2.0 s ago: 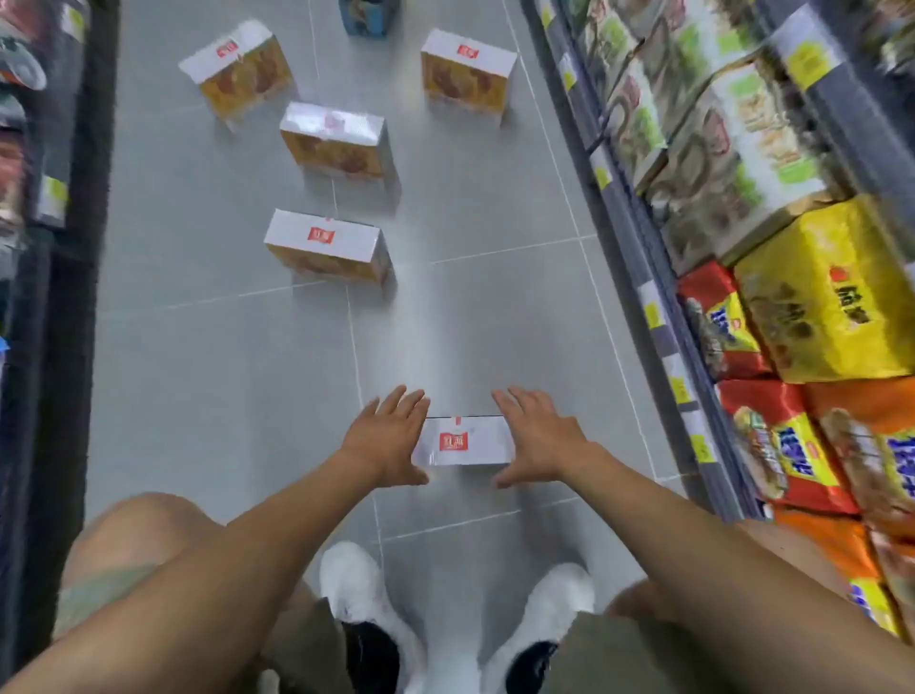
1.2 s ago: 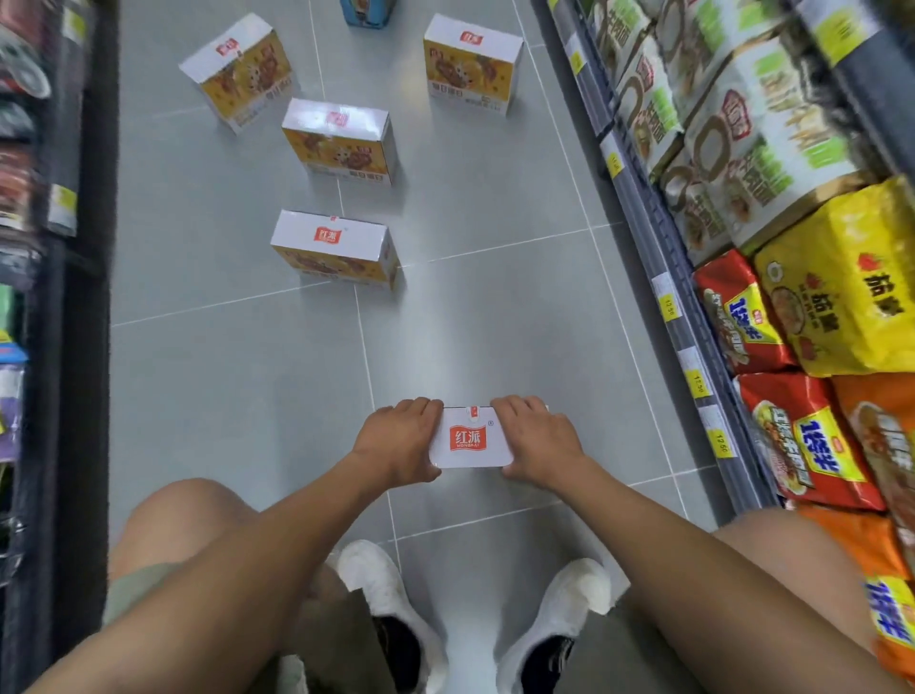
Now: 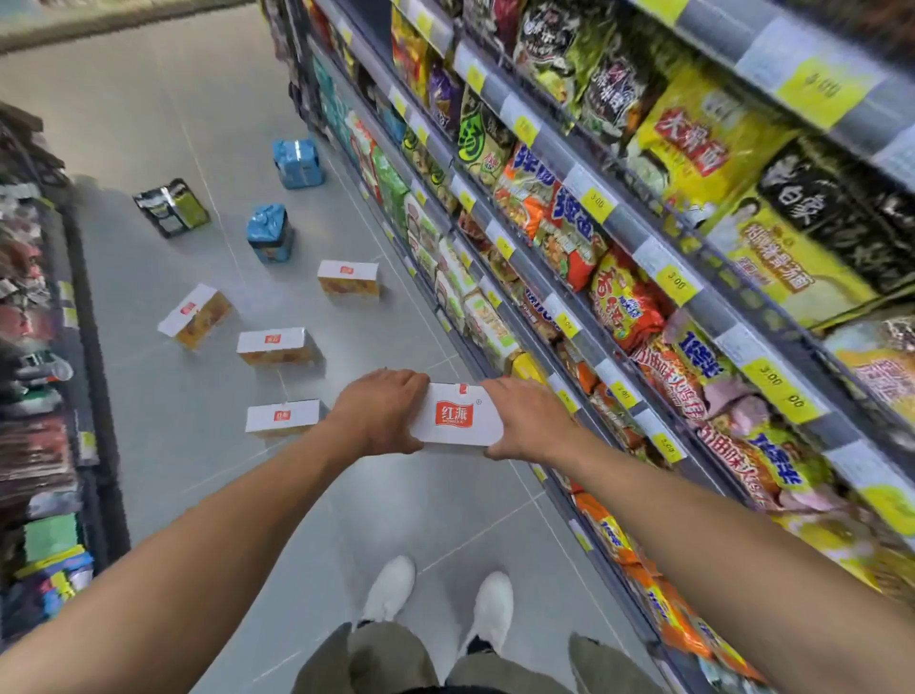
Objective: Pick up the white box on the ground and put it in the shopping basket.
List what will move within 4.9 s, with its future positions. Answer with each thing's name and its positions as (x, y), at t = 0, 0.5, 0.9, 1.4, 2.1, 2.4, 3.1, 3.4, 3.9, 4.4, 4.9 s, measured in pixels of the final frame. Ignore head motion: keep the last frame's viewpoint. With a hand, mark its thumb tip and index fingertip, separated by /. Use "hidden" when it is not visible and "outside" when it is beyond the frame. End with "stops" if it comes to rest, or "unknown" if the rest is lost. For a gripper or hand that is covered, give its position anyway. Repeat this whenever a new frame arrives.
white-topped yellow box with red logo: (455, 415) (508, 457) (601, 649) outside outside outside hidden hidden outside outside outside
left hand: (429, 440)/(429, 383) (467, 461)/(505, 402) (554, 629)/(634, 590) outside outside outside unknown
right hand: (487, 452)/(486, 403) (512, 512)/(550, 453) outside/(661, 680) outside outside unknown

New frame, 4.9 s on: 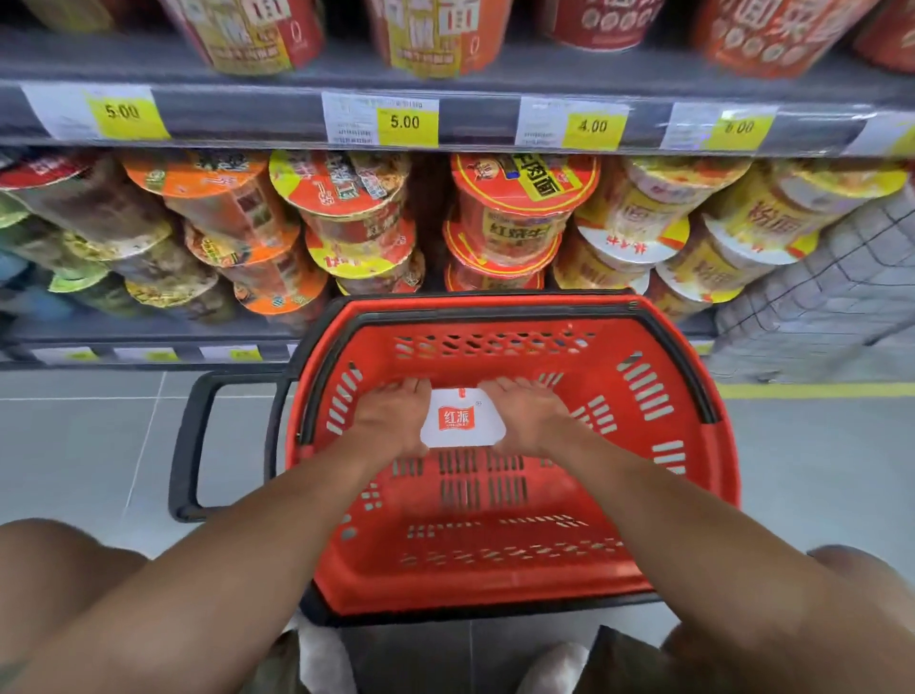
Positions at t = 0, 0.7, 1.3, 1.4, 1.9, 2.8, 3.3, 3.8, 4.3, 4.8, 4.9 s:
left hand: (428, 450)/(424, 379) (436, 448)/(426, 377) (432, 467)/(424, 370) (427, 474)/(421, 363) unknown
right hand: (489, 446)/(482, 385) (480, 442)/(482, 372) (491, 461)/(498, 373) (501, 467)/(509, 368) unknown

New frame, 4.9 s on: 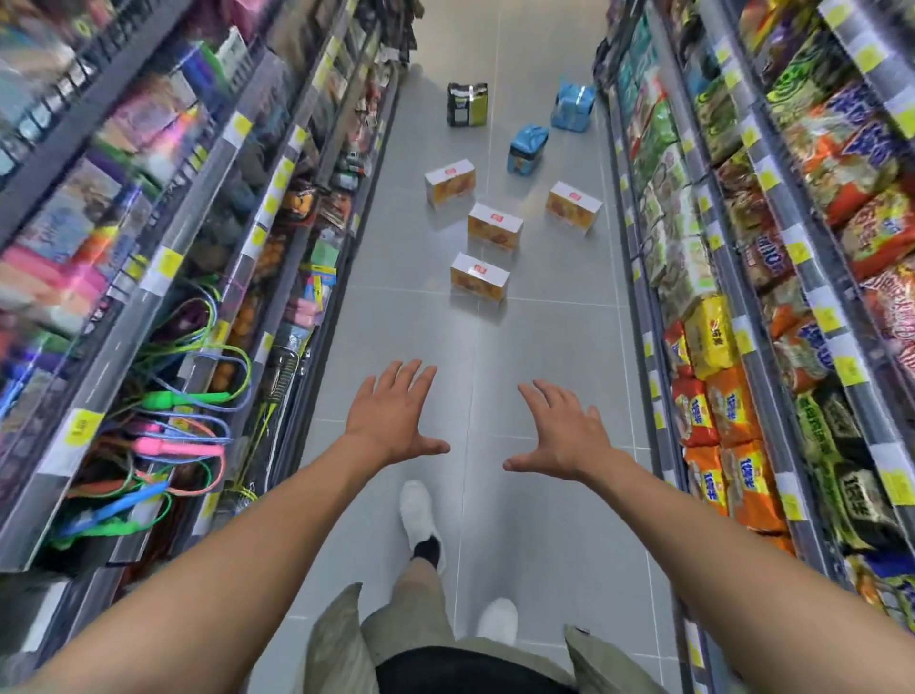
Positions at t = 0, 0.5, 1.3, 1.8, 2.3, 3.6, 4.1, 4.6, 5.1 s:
white-topped yellow box with red logo: (479, 278) (479, 278) (479, 278) (479, 278) (479, 278) (482, 269) (491, 186) (530, 114) (588, 129)
left hand: (451, 442)/(430, 360) (427, 315)/(420, 257) (480, 179)/(482, 142) (462, 149)/(470, 124) (466, 198)/(477, 178) (471, 265)/(477, 249) (477, 174)/(481, 157) (516, 95)/(522, 74) (577, 98)/(603, 84)
right hand: (504, 462)/(524, 381) (475, 313)/(499, 257) (515, 180)/(535, 151) (493, 154)/(515, 134) (489, 206)/(506, 188) (484, 268)/(496, 253) (499, 182)/(510, 165) (541, 110)/(555, 87) (586, 125)/(618, 113)

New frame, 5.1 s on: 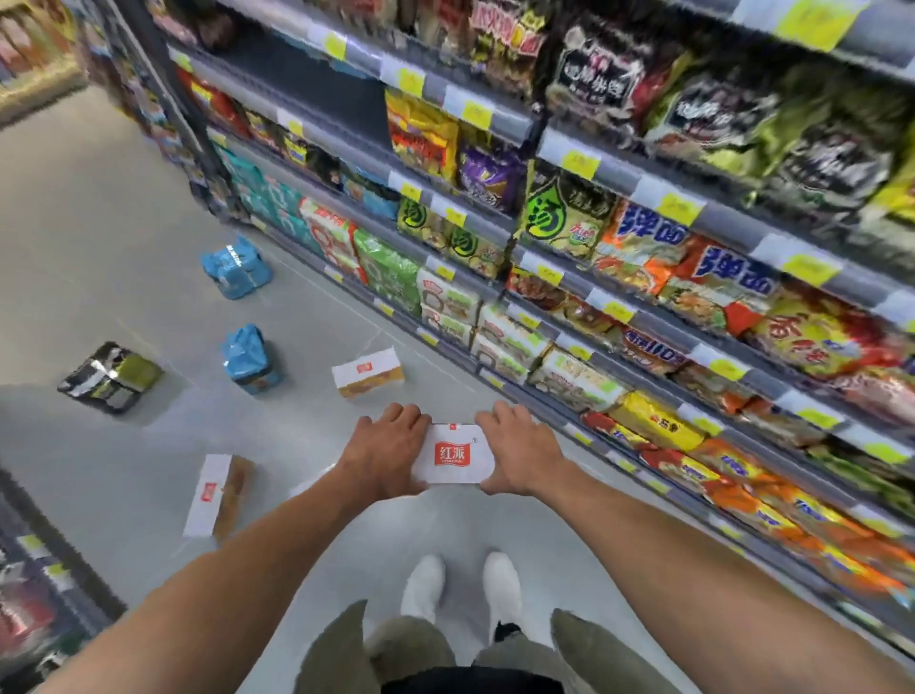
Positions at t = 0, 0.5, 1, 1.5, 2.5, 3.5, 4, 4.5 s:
white-topped yellow box with red logo: (453, 454) (585, 526) outside outside outside outside outside outside
left hand: (436, 477)/(431, 413) (548, 526)/(588, 475) outside outside outside outside outside outside
right hand: (480, 489)/(482, 425) (586, 576)/(632, 523) outside outside outside outside unknown

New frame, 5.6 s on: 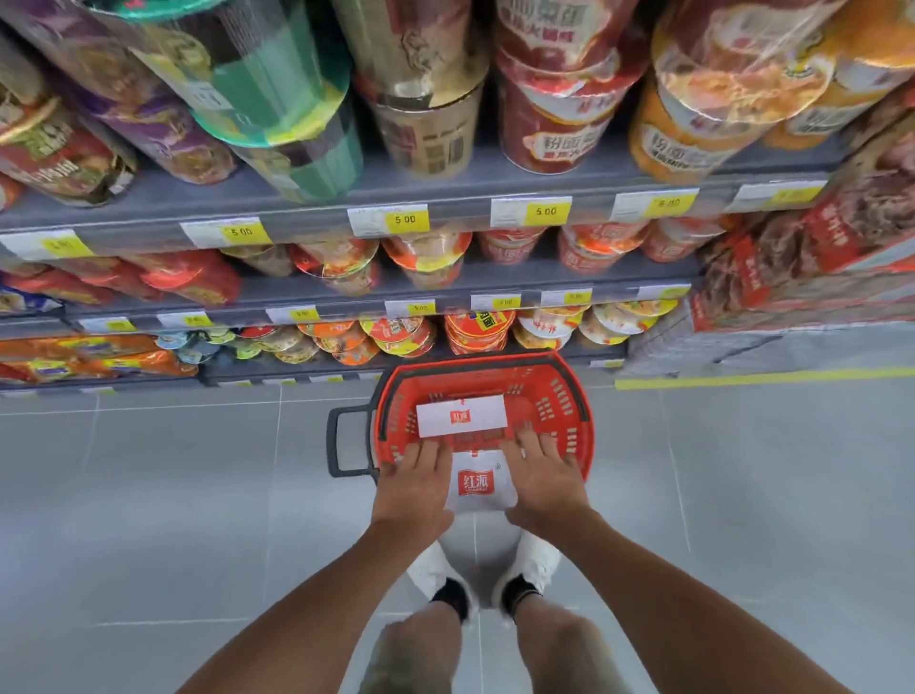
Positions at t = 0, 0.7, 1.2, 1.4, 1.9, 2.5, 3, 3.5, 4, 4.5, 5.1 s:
white-topped yellow box with red logo: (476, 482) (468, 449) (467, 449) (462, 451) (462, 451) (462, 451) (462, 451) (462, 451) hidden hidden hidden
left hand: (452, 514)/(444, 445) (452, 462)/(449, 425) (443, 462)/(449, 427) (442, 461)/(447, 422) (450, 434)/(443, 378) (417, 450)/(382, 327) (258, 493)/(135, 346) outside outside outside outside
right hand: (507, 499)/(506, 438) (488, 451)/(484, 423) (485, 449)/(479, 427) (479, 457)/(481, 417) (486, 444)/(495, 382) (485, 449)/(535, 294) (251, 509)/(262, 271) outside outside outside outside

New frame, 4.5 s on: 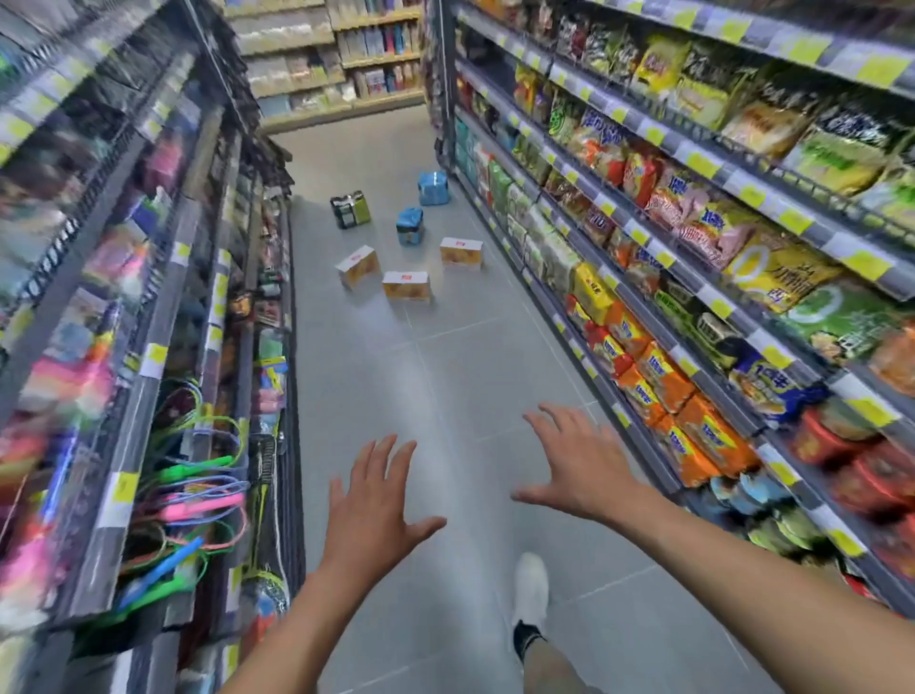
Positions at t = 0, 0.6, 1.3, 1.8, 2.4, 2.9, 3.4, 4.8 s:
white-topped yellow box with red logo: (406, 285) (406, 285) (406, 285) (406, 285) (406, 285) (406, 285) (406, 285) (395, 217)
left hand: (444, 522)/(407, 447) (442, 356)/(406, 315) (365, 266)/(344, 236) (373, 211)/(357, 189) (375, 189)/(366, 174) (375, 192)/(372, 181) (383, 233)/(382, 222) (376, 217)/(379, 209)
right hand: (507, 495)/(523, 408) (470, 333)/(484, 285) (392, 243)/(409, 213) (397, 197)/(411, 177) (398, 183)/(407, 169) (401, 190)/(410, 180) (406, 232)/(412, 223) (404, 221)/(406, 208)

